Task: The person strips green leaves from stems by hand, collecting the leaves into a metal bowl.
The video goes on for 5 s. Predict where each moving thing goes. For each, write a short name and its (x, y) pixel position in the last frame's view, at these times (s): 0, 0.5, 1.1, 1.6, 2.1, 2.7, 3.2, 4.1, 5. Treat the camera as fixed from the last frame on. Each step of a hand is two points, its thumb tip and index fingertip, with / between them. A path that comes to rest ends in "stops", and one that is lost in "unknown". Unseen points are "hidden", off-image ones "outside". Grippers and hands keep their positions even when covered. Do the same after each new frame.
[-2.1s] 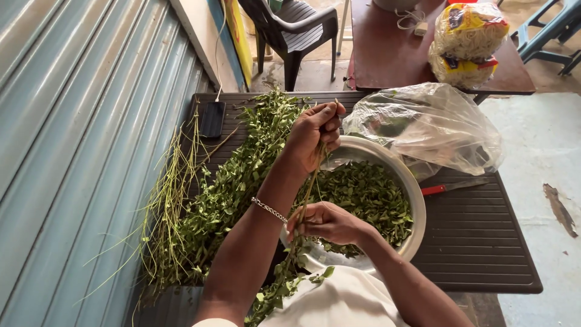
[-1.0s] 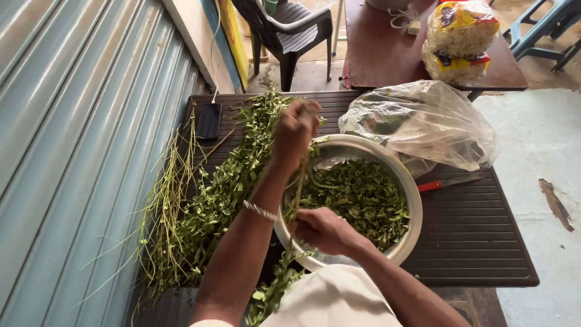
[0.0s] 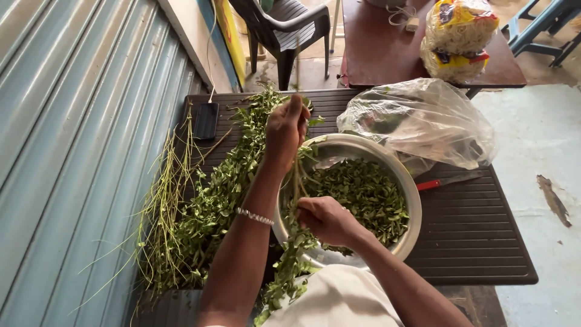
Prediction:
long branching leafy stem: (296, 200) (269, 190) (292, 198) (296, 188) (275, 189) (292, 186) (282, 196) (292, 168) (274, 178)
left hand: (295, 97)/(307, 123) (239, 96)/(251, 125) (291, 103)/(296, 128) (292, 99)/(294, 128) (240, 96)/(256, 109) (281, 95)/(298, 110) (244, 109)/(259, 118) (259, 70)/(273, 88) (222, 109)/(240, 127)
right hand: (300, 214)/(304, 217) (347, 221)/(344, 211) (317, 201)/(319, 203) (301, 210)/(297, 198) (343, 222)/(342, 228) (293, 202)/(287, 214) (306, 227)/(315, 235) (291, 184)/(293, 176) (322, 192)/(318, 179)

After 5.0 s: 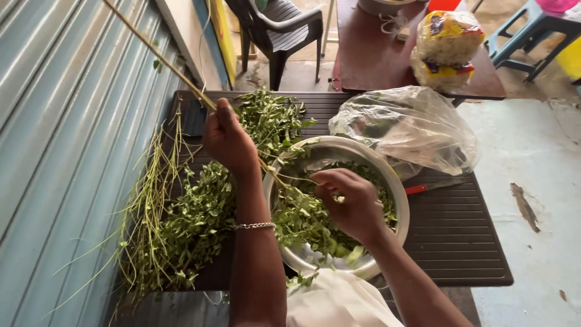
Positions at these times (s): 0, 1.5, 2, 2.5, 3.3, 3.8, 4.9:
long branching leafy stem: (271, 174) (249, 195) (254, 197) (225, 196) (248, 192) (256, 191) (241, 187)
left hand: (221, 102)/(237, 121) (181, 145)/(201, 157) (182, 144)/(203, 158) (136, 166)/(161, 172) (170, 145)/(190, 156) (189, 141)/(209, 155) (143, 162)/(168, 167)
right hand: (317, 190)/(314, 177) (345, 199)/(340, 193) (301, 221)/(311, 228) (361, 212)/(363, 220) (347, 192)/(336, 182) (309, 217)/(298, 212) (371, 219)/(373, 231)

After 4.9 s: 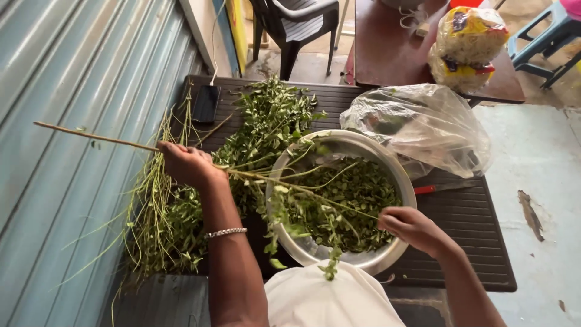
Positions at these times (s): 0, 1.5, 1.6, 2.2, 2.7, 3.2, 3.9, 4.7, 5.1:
long branching leafy stem: (254, 177) (286, 169) (295, 171) (295, 183) (271, 170) (314, 174) (253, 162) (164, 160) (178, 181)
left hand: (160, 144)/(184, 151) (201, 140)/(227, 149) (212, 141)/(238, 148) (228, 140)/(246, 152) (187, 149)/(208, 156) (252, 139)/(272, 151) (164, 121)/(188, 126) (174, 137)/(167, 134) (193, 165)/(188, 153)
right hand: (383, 220)/(384, 232) (351, 217)/(345, 197) (350, 211)/(343, 188) (319, 198)/(321, 216) (372, 220)/(373, 209) (344, 188)/(324, 181) (374, 227)/(370, 234) (362, 233)/(376, 198) (332, 248)/(321, 223)

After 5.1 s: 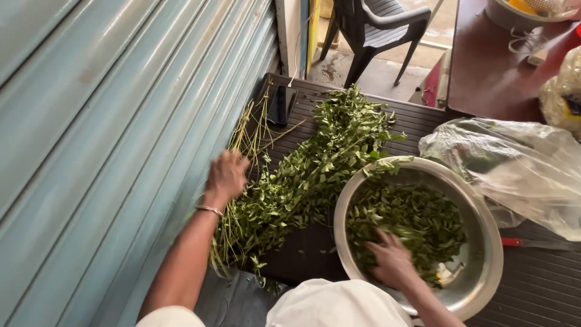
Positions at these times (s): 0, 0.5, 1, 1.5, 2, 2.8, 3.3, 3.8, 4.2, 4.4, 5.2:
thick bushy leafy stem: (329, 162) (320, 157) (328, 147) (390, 94) (461, 177) (391, 208) (349, 246) (344, 269) (345, 259) (324, 246) (345, 260)
left hand: (245, 171)/(240, 158) (288, 198)/(287, 195) (280, 191)/(278, 194) (300, 177)/(305, 182) (383, 265)/(380, 262) (378, 174)/(398, 136) (420, 214)/(411, 219) (417, 216)/(406, 215) (401, 172)/(392, 182) (356, 135)/(353, 142) (436, 191)/(414, 194)
right hand: (380, 273)/(369, 244) (418, 237)/(415, 221) (423, 247)/(426, 232) (374, 221)/(374, 206) (391, 207)/(388, 198) (388, 259)/(375, 238) (461, 214)/(441, 189) (402, 231)/(396, 237) (403, 227)/(402, 236) (409, 257)/(410, 273) (405, 208)/(399, 209)

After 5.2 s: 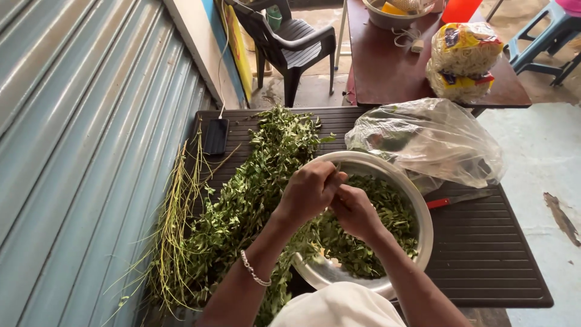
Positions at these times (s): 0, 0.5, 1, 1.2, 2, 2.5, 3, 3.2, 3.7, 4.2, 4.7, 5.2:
thick bushy leafy stem: (289, 254) (283, 236) (301, 248) (305, 248) (290, 251) (283, 247) (259, 258) (259, 266) (252, 267) (260, 270) (261, 265) (236, 266)
left hand: (344, 174)/(331, 181) (311, 133)/(315, 141) (354, 155)/(353, 168) (341, 153)/(344, 164) (343, 133)/(334, 132) (305, 135)/(306, 150) (281, 134)/(282, 148) (296, 149)/(293, 165) (324, 188)/(319, 193) (340, 201)/(332, 199) (298, 179)/(296, 185) (265, 144)/(249, 170)
right hand: (331, 196)/(327, 198) (344, 229)/(344, 209) (328, 205)/(327, 213) (329, 202)/(331, 210) (308, 207)/(303, 207) (326, 221)/(327, 227) (340, 230)/(345, 206) (337, 223)/(341, 212) (344, 210)/(347, 205) (340, 202)/(339, 203) (358, 211)/(360, 211) (330, 213)/(325, 210)

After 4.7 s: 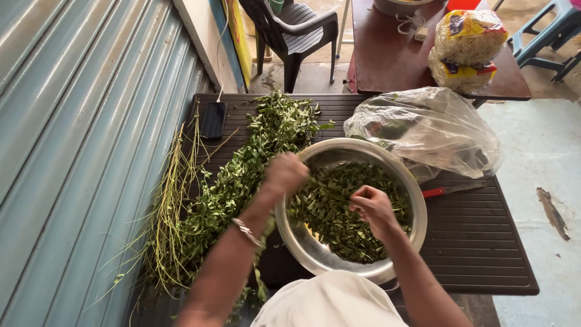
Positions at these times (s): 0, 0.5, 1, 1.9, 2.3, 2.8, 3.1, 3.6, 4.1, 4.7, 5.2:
thick bushy leafy stem: (254, 250) (229, 249) (282, 232) (291, 241) (276, 238) (291, 242) (289, 249) (286, 240) (266, 225) (279, 232) (272, 224)
left hand: (293, 166)/(292, 172) (260, 128)/(244, 154) (321, 166)/(325, 164) (336, 151)/(332, 155) (288, 129)/(289, 136) (333, 147)/(329, 150) (325, 150)/(325, 152) (289, 138)/(291, 146) (265, 111)/(266, 119) (288, 109)/(290, 113) (296, 102)/(295, 107)
right hand: (352, 199)/(354, 199) (324, 200)/(320, 197) (309, 195)/(303, 196) (326, 185)/(319, 190) (349, 222)/(348, 232) (310, 185)/(300, 188) (307, 202)/(299, 208) (326, 225)/(323, 238) (350, 222)/(346, 229) (319, 222)/(324, 234) (328, 214)/(322, 207)

